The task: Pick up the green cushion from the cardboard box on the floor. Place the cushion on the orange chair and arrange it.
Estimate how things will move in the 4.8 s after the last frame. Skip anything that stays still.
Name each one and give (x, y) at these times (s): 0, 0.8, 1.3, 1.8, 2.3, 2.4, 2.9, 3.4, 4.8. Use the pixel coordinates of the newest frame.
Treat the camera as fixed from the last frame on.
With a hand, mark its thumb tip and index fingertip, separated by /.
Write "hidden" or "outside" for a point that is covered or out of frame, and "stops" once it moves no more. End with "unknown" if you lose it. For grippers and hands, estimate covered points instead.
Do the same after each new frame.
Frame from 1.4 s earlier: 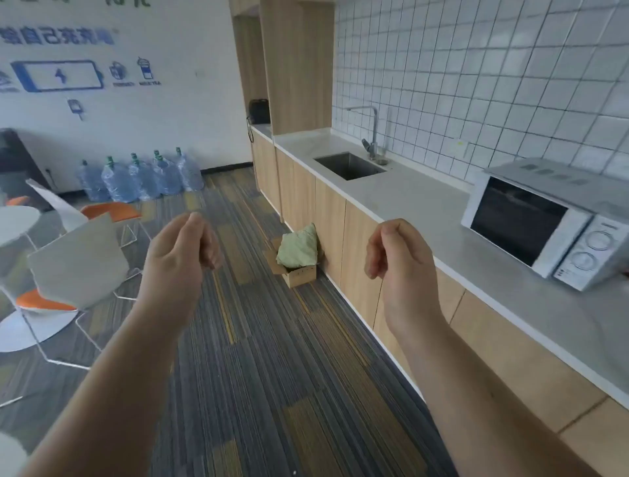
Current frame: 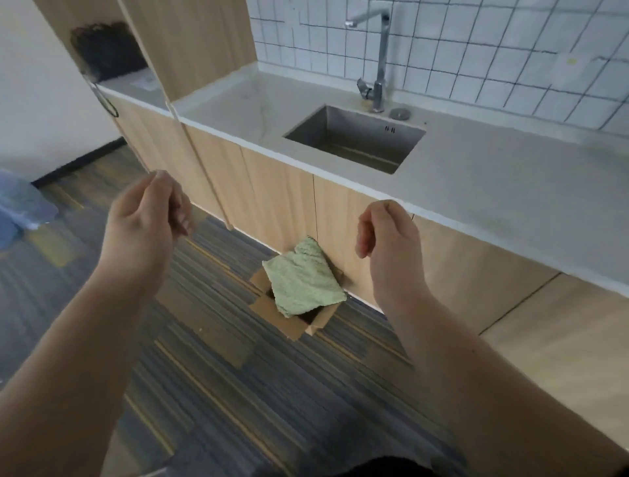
green knitted cushion: (303, 279) (303, 279) (303, 279) (301, 280) (283, 262) (275, 247) (170, 69) outside outside
left hand: (164, 181)/(175, 206) (199, 167)/(197, 176) (254, 230)/(256, 235) (288, 256)/(289, 251) (268, 231)/(273, 238) (256, 211)/(264, 223) (84, 26)/(134, 58) outside outside
right hand: (377, 211)/(362, 228) (276, 216)/(263, 220) (293, 274)/(287, 273) (311, 296)/(313, 304) (299, 270)/(313, 276) (293, 251)/(308, 258) (213, 46)/(230, 50) outside outside

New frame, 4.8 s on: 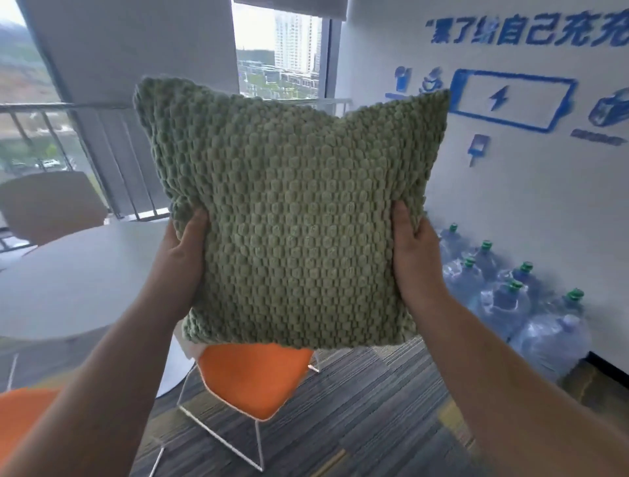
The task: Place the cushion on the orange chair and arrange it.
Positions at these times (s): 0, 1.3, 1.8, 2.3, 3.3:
green knitted cushion: (300, 226) (245, 270) (242, 315) stops
left hand: (197, 205)/(202, 195) (214, 280)/(191, 303) (211, 339)/(199, 351) (207, 349)/(193, 360) (250, 333)/(235, 332)
right hand: (402, 202)/(396, 204) (263, 243)/(260, 249) (256, 287)/(254, 293) (256, 286)/(255, 287) (257, 335)/(245, 324)

